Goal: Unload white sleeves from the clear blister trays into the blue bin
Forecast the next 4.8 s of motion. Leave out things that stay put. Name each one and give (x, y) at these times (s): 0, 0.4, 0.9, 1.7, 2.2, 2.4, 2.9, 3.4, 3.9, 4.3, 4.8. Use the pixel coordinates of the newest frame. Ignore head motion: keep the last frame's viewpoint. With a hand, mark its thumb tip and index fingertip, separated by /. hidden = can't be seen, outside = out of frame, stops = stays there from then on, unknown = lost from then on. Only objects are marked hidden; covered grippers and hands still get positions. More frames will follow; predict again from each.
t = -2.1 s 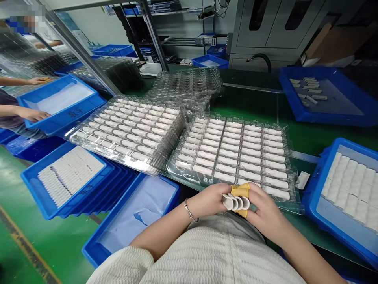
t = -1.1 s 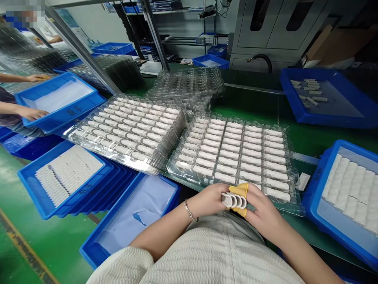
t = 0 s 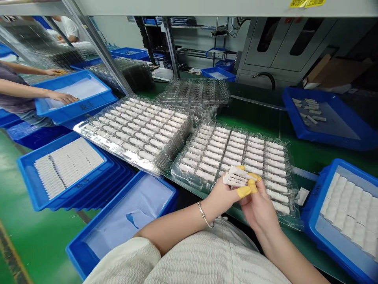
bunch of white sleeves: (237, 177) (232, 183) (232, 192) (215, 181) (210, 177) (208, 177) (206, 179) (207, 181) (196, 181) (202, 181) (195, 177)
white sleeve: hidden hidden hidden (231, 182) (231, 182) (228, 184) (225, 181) (224, 183) (211, 185) (220, 183) (216, 177)
left hand: (255, 190)/(247, 169) (246, 192)/(244, 179) (247, 204)/(249, 188) (232, 193)/(235, 181) (225, 184)/(224, 177) (223, 182)/(225, 184) (218, 180)/(222, 178) (222, 186)/(223, 185) (203, 182)/(208, 181) (213, 179)/(217, 176) (206, 175)/(212, 170)
right hand: (249, 180)/(245, 176) (239, 191)/(237, 183) (236, 198)/(234, 189) (238, 195)/(234, 190) (236, 188)/(234, 190) (234, 184)/(229, 190) (230, 186)/(230, 192) (222, 190)/(227, 190) (229, 216)/(228, 217) (232, 193)/(230, 188) (222, 184)/(223, 179)

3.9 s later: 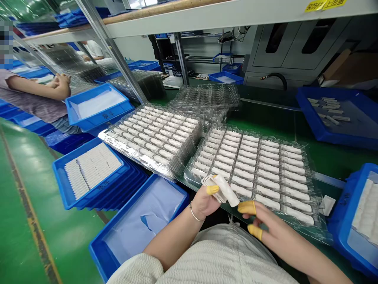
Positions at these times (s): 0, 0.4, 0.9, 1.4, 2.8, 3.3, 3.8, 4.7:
bunch of white sleeves: (211, 185) (218, 185) (210, 181) (192, 186) (196, 170) (203, 173) (201, 174) (195, 170)
white sleeve: (227, 190) (235, 188) (232, 182) (220, 185) hidden hidden hidden hidden
white sleeve: hidden hidden hidden hidden hidden (220, 176) (221, 177) (218, 131)
left hand: (219, 187)/(223, 186) (229, 184)/(232, 181) (222, 179)/(227, 175) (207, 191)/(210, 187) (197, 162)/(202, 160) (215, 176)/(219, 168) (215, 174)/(219, 176) (203, 166)/(205, 163)
right hand: (247, 223)/(246, 224) (248, 199)/(245, 193) (238, 188)/(238, 183) unknown

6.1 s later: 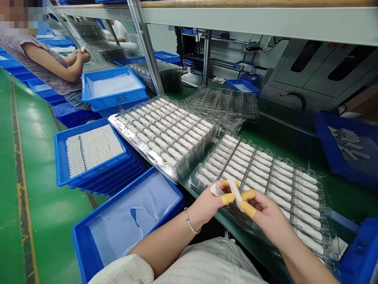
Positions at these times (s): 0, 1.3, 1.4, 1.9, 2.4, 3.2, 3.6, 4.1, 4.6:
bunch of white sleeves: (217, 191) (203, 180) (202, 179) (204, 180) (232, 193) (238, 196) (231, 189) (224, 148) (222, 146)
white sleeve: (236, 193) (228, 143) (226, 143) (228, 143) (228, 143) (228, 143) (228, 143) hidden hidden
left hand: (237, 199)/(239, 189) (215, 178)/(219, 173) (214, 178)/(219, 173) (209, 174)/(216, 170) (242, 205)/(240, 181) (235, 189)/(234, 193) (232, 185)/(229, 190) (222, 181)/(225, 177) (226, 182)/(227, 178)
right hand: (240, 203)/(240, 206) (235, 148)/(234, 146) (232, 147)/(232, 147) (230, 157)/(226, 158) (243, 204)/(240, 208) (247, 193)/(246, 205) (238, 198)/(234, 192) (229, 151)/(229, 150) (227, 151)/(225, 151)

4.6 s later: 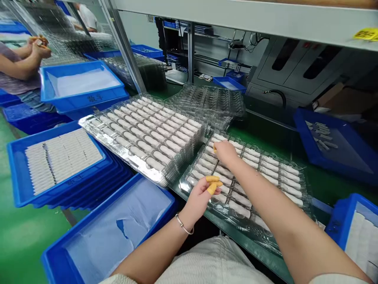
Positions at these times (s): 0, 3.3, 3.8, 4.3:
right hand: (217, 150)/(215, 151) outside outside outside

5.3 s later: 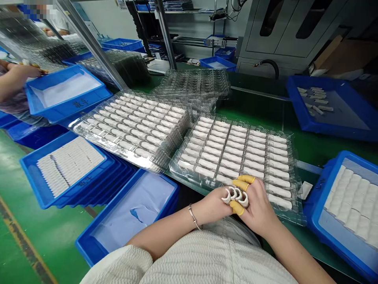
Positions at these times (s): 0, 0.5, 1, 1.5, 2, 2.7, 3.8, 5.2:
bunch of white sleeves: (234, 196) (237, 197) (238, 197) (240, 196) (238, 194) (237, 188) (226, 177) (218, 177)
left hand: (242, 211)/(245, 207) (232, 204)/(234, 201) (231, 203)/(233, 199) (235, 205)/(235, 197) (232, 203)/(237, 196) (242, 202)/(238, 187) (238, 182)/(240, 171) (241, 188)/(235, 179)
right hand: (234, 199)/(234, 185) (237, 200)/(232, 192) (237, 200)/(233, 195) (240, 200)/(237, 192) (240, 199)/(235, 184) (245, 190)/(240, 191) (243, 185)/(237, 180) (245, 191)/(243, 189)

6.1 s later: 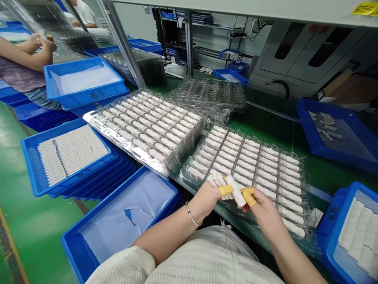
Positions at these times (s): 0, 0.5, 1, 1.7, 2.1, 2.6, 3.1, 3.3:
bunch of white sleeves: (217, 183) (186, 171) (186, 171) (186, 170) (184, 169) (184, 170) (184, 173) (190, 176)
white sleeve: (235, 190) (194, 172) (194, 173) (194, 174) (210, 144) (207, 146) (199, 147) (199, 147)
left hand: (237, 189)/(237, 193) (198, 169)/(200, 173) (198, 170)/(198, 172) (197, 168)/(198, 170) (193, 165)/(196, 163) (193, 165)/(196, 161) (190, 174)/(197, 161) (195, 181)/(205, 162)
right hand: (243, 195)/(240, 199) (202, 170)/(203, 175) (206, 186)/(204, 176) (205, 186)/(203, 178) (217, 150)/(218, 147) (214, 147)/(215, 149) (201, 173)/(204, 164) (203, 187)/(200, 182)

